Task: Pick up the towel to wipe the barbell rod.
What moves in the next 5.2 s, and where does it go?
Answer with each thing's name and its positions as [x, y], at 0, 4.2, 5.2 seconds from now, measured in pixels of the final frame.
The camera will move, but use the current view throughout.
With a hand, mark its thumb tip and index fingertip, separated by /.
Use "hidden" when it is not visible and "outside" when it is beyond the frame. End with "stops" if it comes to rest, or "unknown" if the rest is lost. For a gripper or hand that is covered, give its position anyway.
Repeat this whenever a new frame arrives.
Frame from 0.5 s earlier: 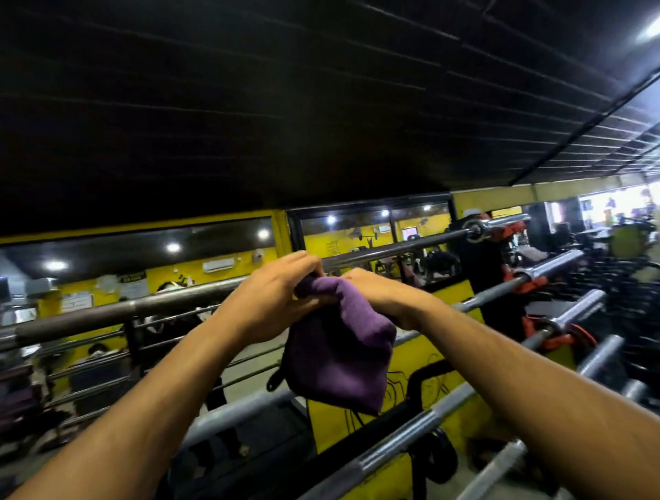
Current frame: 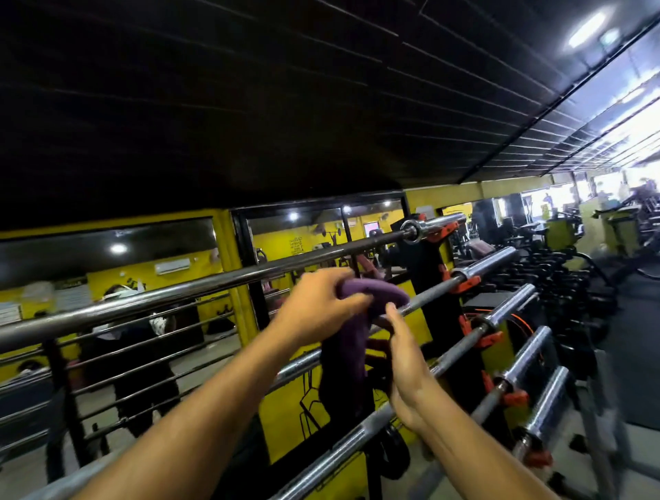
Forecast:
purple towel: [349, 340] [120, 342] outside
left hand: [369, 296]/[355, 301] outside unknown
right hand: [386, 305]/[360, 322] [120, 300]/[163, 297] outside

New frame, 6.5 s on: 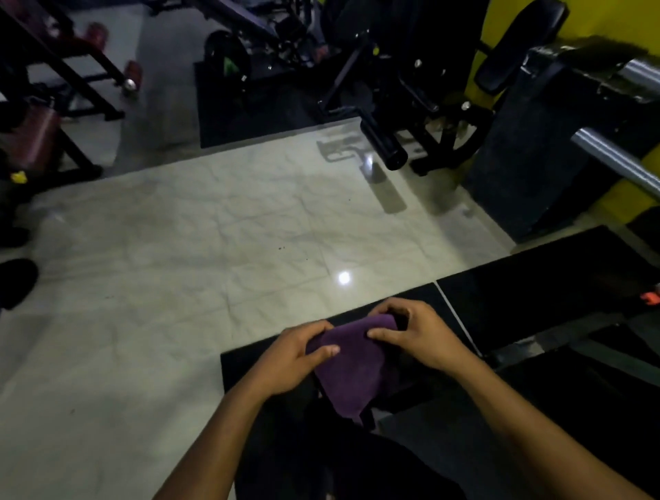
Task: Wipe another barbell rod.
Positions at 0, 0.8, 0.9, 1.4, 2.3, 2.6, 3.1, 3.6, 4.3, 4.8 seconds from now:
purple towel: [354, 363] [495, 199] [523, 194] outside hidden hidden hidden hidden hidden hidden
left hand: [341, 342]/[343, 339] [505, 162]/[505, 161] [528, 162]/[531, 175] outside unknown
right hand: [368, 331]/[370, 318] [550, 180]/[545, 174] [574, 176]/[559, 173] outside unknown

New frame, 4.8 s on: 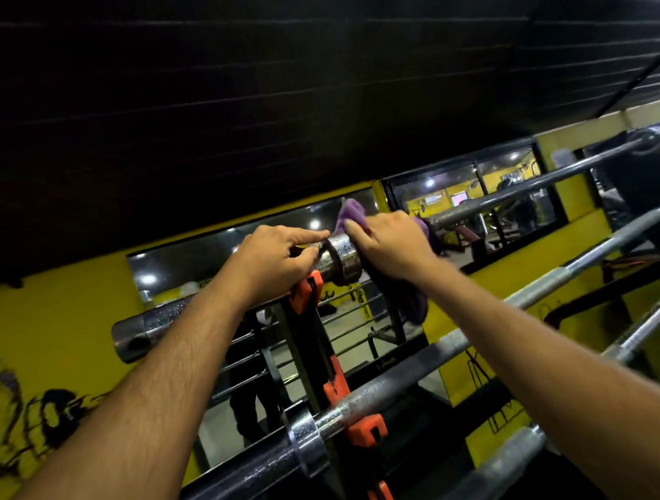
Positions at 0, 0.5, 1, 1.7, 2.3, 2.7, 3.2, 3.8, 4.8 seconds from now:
purple towel: [390, 270] [419, 308] [453, 230] [445, 234] [437, 238] [377, 280] [393, 275] [383, 306] [364, 271]
left hand: [315, 244]/[329, 229] [317, 244]/[329, 228] [316, 243]/[330, 226] [314, 245]/[331, 227] [314, 243]/[328, 222] [312, 245]/[329, 224] [311, 246]/[330, 224] [308, 248]/[328, 226] [259, 279]/[273, 252]
right hand: [352, 223]/[361, 243] [452, 247]/[433, 272] [499, 202]/[497, 212] [481, 194]/[503, 212] [459, 198]/[488, 214] [393, 225]/[414, 232] [408, 216]/[424, 224] [379, 244]/[397, 241] [302, 240]/[310, 240]

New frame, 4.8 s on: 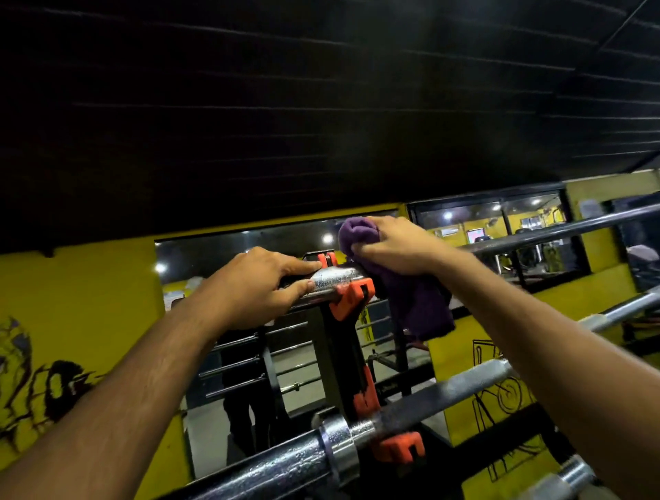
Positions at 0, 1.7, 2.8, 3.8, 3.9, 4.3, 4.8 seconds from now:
purple towel: [407, 287] [426, 255] [363, 294] [368, 362] [367, 361] [370, 289] [402, 312]
left hand: [312, 279]/[325, 255] [314, 273]/[326, 257] [311, 277]/[322, 264] [312, 275]/[324, 253] [312, 275]/[323, 251] [311, 280]/[320, 269] [310, 289]/[321, 273]
right hand: [351, 248]/[357, 250] [432, 180]/[429, 185] [339, 244]/[340, 237] [378, 324]/[379, 308] [375, 317]/[377, 305] [355, 228]/[351, 216] [363, 253]/[369, 249]

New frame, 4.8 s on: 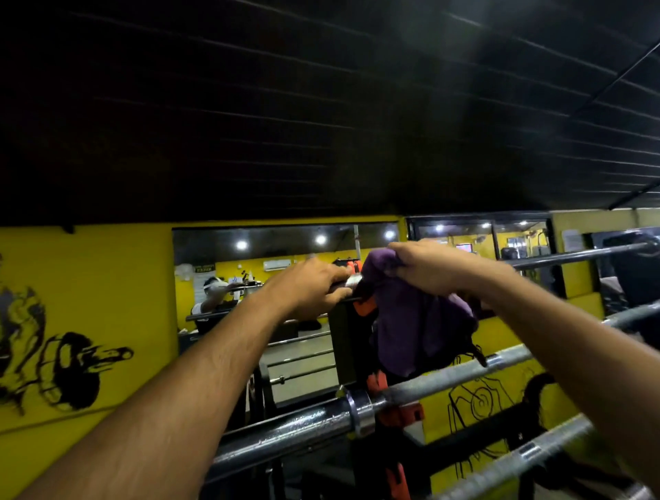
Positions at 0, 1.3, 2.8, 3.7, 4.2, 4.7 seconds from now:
purple towel: [418, 314] [357, 253] [423, 298] [257, 334] [267, 333] [321, 381]
left hand: [348, 290]/[354, 278] [195, 490]/[237, 442] [195, 487]/[234, 443] [195, 487]/[237, 445] [195, 487]/[236, 445] [174, 488]/[213, 437]
right hand: [392, 267]/[396, 264] [384, 210]/[376, 210] [466, 248]/[465, 245] [252, 281]/[265, 283] [250, 285]/[259, 279] [353, 329]/[352, 321]

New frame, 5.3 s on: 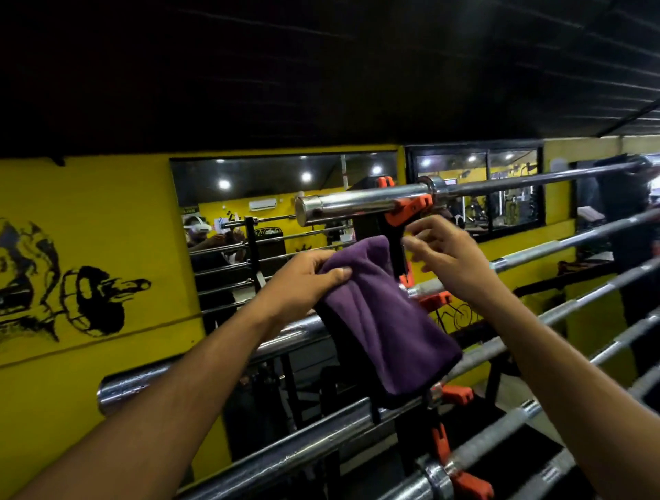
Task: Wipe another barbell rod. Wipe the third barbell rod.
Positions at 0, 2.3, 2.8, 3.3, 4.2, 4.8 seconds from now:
purple towel: [384, 320] [310, 223] [354, 346] outside hidden hidden
left hand: [351, 272]/[359, 267] [259, 356]/[288, 322] [256, 359]/[283, 328] outside unknown
right hand: [407, 237]/[409, 236] [323, 189]/[290, 195] [376, 287]/[338, 305] outside unknown

